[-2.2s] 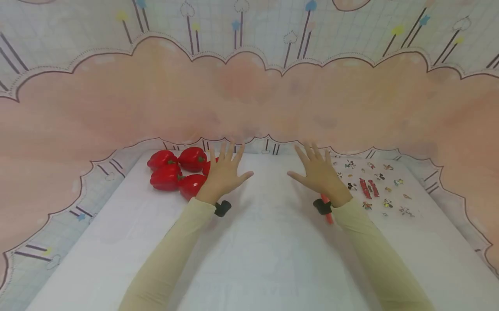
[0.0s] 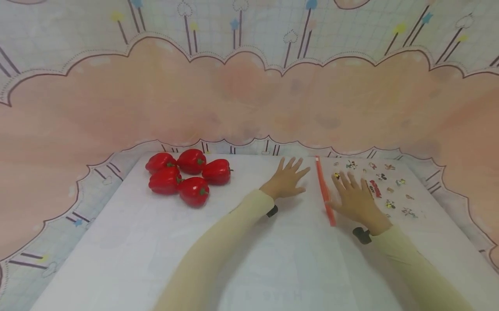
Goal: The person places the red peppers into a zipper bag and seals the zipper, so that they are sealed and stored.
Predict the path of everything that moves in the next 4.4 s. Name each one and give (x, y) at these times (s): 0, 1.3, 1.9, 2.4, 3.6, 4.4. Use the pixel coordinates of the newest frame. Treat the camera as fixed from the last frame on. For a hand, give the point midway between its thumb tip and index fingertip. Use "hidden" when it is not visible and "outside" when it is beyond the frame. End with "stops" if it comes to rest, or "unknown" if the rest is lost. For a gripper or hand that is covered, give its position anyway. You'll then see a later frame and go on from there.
right hand: (323, 189) (326, 199) (331, 209) (337, 204) (329, 200) (328, 197)

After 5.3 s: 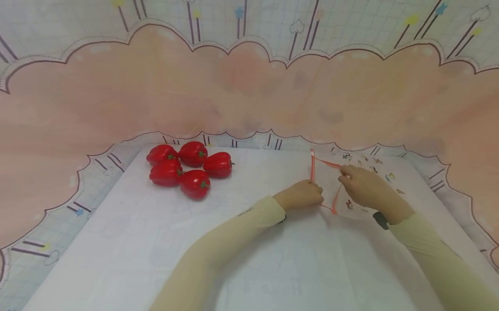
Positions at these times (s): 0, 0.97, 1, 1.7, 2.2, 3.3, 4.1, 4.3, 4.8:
clear cartoon-printed zipper bag with red zip: (359, 180) (348, 182) (347, 182) (348, 182) (349, 179) (351, 181) (356, 185) (354, 186) (345, 188)
left hand: (311, 201) (301, 198) (301, 198) (301, 198) (304, 198) (314, 199) (306, 197) (303, 185) (291, 191)
right hand: (338, 183) (332, 192) (331, 194) (323, 206) (328, 198) (341, 201) (337, 193) stops

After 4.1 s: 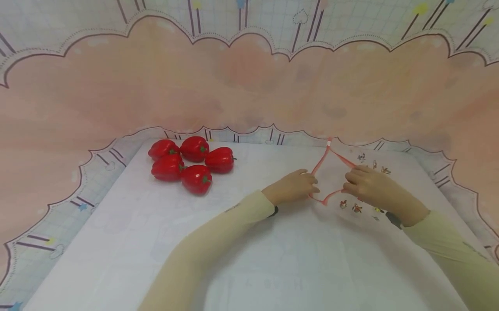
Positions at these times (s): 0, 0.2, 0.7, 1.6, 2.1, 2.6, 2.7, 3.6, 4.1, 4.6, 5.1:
clear cartoon-printed zipper bag with red zip: (359, 181) (358, 182) (348, 184) (344, 185) (341, 184) (343, 182) (344, 182) (348, 182) stops
left hand: (308, 193) (305, 181) (293, 187) (290, 195) (288, 196) (286, 191) (282, 189) (239, 171) (215, 168) (194, 171) (183, 177)
right hand: (340, 190) (338, 193) (338, 193) (328, 192) (326, 190) (324, 187) (325, 186) (324, 185) (324, 184) (324, 184) (328, 187)

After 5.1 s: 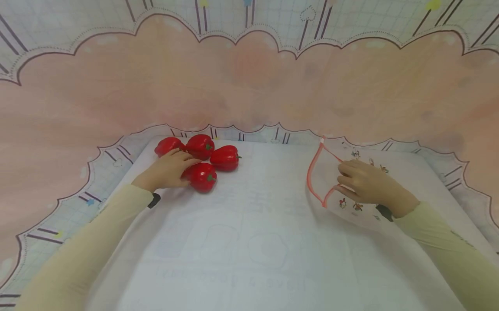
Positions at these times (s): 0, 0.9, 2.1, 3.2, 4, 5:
clear cartoon-printed zipper bag with red zip: (356, 182) (349, 182) (340, 182) stops
red bell pepper: (202, 177) (205, 177) (209, 178) (210, 179) (210, 180) (222, 177)
left hand: (189, 175) (194, 176) (202, 177) (202, 180) (202, 180) (214, 177)
right hand: (333, 187) (334, 194) (327, 195) (329, 196) (330, 197) (331, 192)

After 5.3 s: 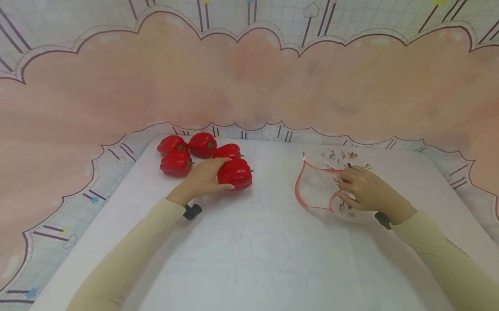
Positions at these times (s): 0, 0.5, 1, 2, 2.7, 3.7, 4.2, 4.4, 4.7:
red bell pepper: (235, 174) (249, 173) (266, 175) (294, 184) (303, 186) (313, 191) (318, 190) stops
left hand: (226, 175) (241, 174) (258, 175) (285, 183) (295, 185) (303, 188) stops

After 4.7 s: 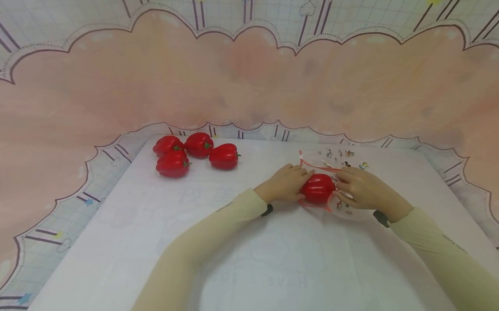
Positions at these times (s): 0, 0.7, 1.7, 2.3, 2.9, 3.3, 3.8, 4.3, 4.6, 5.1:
left hand: (304, 186) (303, 181) (294, 175) (273, 172) (242, 161) (224, 156) (213, 155) stops

